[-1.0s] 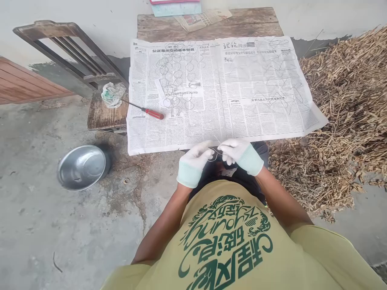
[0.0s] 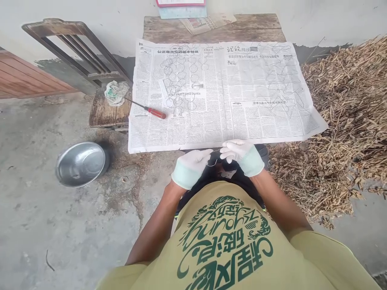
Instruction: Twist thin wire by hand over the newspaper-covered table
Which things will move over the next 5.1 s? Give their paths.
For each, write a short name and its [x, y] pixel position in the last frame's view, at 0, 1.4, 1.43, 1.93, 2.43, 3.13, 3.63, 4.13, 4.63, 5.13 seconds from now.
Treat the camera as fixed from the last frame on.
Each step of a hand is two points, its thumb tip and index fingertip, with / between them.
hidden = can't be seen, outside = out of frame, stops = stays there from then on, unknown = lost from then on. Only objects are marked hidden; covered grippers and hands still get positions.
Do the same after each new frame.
left hand: [210, 156]/[215, 158] [204, 152]/[210, 157] [205, 153]/[210, 160] [208, 156]/[208, 167] [213, 165]/[210, 170] [209, 157]/[211, 148] [206, 160]/[212, 164] [205, 163]/[209, 169] [207, 162]/[208, 170] [203, 159]/[204, 154]
right hand: [224, 143]/[223, 145] [228, 141]/[224, 148] [228, 141]/[224, 148] [228, 141]/[226, 149] [223, 146]/[224, 154] [227, 140]/[225, 147] [221, 146]/[221, 154] [221, 148]/[220, 157] [223, 148]/[222, 157] [225, 146]/[223, 155]

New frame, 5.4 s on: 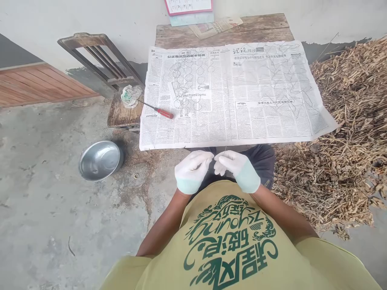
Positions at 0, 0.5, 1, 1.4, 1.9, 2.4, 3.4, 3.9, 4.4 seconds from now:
thin metal wire: [216, 156] [221, 156] [219, 155] [219, 159] [221, 160] [225, 159] [228, 157] stops
left hand: [209, 158]/[213, 157] [207, 162]/[210, 164] [203, 162]/[204, 174] [204, 164]/[202, 176] [207, 156]/[203, 164] [203, 147]/[207, 157] [219, 156]/[221, 154] [221, 157]/[222, 157] [217, 154]/[220, 163]
right hand: [219, 157]/[216, 161] [218, 167]/[219, 178] [218, 174]/[221, 187] [218, 178]/[222, 191] [218, 177]/[221, 189] [223, 172]/[224, 184] [223, 173]/[224, 183] [225, 171]/[224, 179] [224, 172]/[225, 184]

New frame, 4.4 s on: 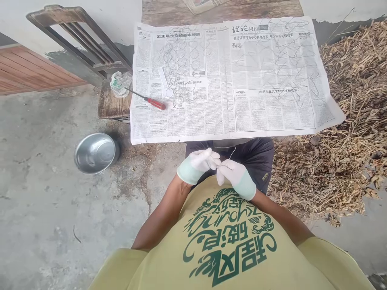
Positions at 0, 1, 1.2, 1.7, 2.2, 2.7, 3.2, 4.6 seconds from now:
thin metal wire: [226, 153] [226, 148] [226, 148] [228, 153] [230, 150] [236, 155] [237, 159] [259, 79]
left hand: [214, 149]/[217, 157] [217, 151]/[219, 151] [217, 149]/[218, 152] [223, 147]/[220, 156] [222, 145]/[227, 146] [224, 149]/[230, 147] [227, 150]/[232, 154] [214, 152]/[217, 154]
right hand: [221, 167]/[221, 179] [220, 164]/[219, 171] [223, 164]/[219, 168] [239, 148]/[235, 149] [238, 144]/[242, 156] [234, 141]/[227, 139] [236, 145]/[233, 149] [257, 78]/[260, 88]

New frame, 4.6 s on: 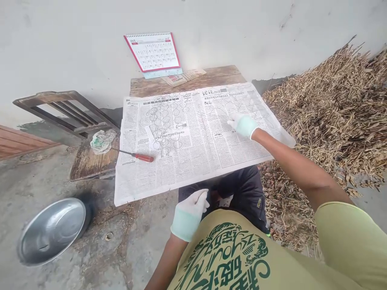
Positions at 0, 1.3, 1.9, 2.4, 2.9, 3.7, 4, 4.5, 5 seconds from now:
thin metal wire: hidden hidden [193, 158] [201, 157] [212, 155] [206, 163] [205, 170] [213, 171] [211, 175]
left hand: [205, 192]/[209, 192] [202, 200]/[208, 198] [184, 191]/[192, 190] [190, 143]/[192, 144] [188, 145]/[190, 148] [195, 162]/[196, 167] [194, 159]/[196, 164] [209, 172]/[210, 167] [207, 169]/[210, 170]

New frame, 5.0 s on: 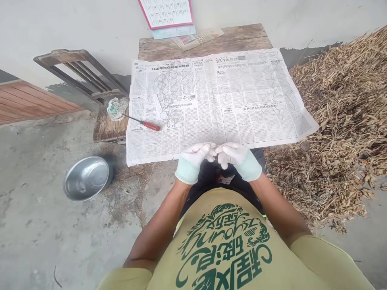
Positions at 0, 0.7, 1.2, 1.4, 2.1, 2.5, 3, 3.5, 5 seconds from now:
thin metal wire: [215, 151] [214, 156] [219, 157] [221, 160] [221, 164] [223, 165] [223, 163] [223, 163] [220, 161]
left hand: [211, 144]/[215, 146] [208, 142]/[211, 146] [212, 153]/[209, 167] [219, 158]/[219, 164] [224, 168]/[225, 173] [224, 168]/[226, 172] [225, 169]/[227, 173] [227, 169]/[226, 172] [226, 166]/[226, 171]
right hand: [221, 147]/[215, 151] [217, 159]/[218, 164] [228, 151]/[224, 158] [227, 151]/[224, 158] [227, 153]/[231, 164] [234, 153]/[235, 159] [231, 152]/[234, 162] [230, 154]/[232, 161] [223, 156]/[222, 160]

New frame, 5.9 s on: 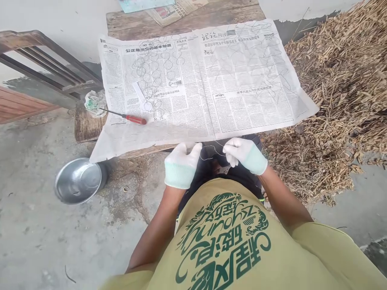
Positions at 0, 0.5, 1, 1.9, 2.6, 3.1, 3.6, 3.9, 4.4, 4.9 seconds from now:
thin metal wire: [213, 151] [219, 156] [218, 155] [214, 155] [217, 153] [217, 155] [219, 154] [217, 155] [218, 153] [219, 156]
left hand: [199, 143]/[197, 146] [215, 160]/[221, 157] [215, 163]/[211, 171] [201, 158]/[201, 162] [218, 159]/[209, 159] [217, 160]/[206, 164] [213, 156]/[208, 161] [206, 158]/[203, 163] [204, 158]/[202, 162] [212, 160]/[206, 167]
right hand: [225, 147]/[225, 152] [223, 150]/[222, 156] [221, 149]/[221, 156] [224, 145]/[217, 150] [223, 153]/[217, 155] [221, 153]/[212, 151] [223, 151]/[216, 148] [226, 150]/[217, 147] stops

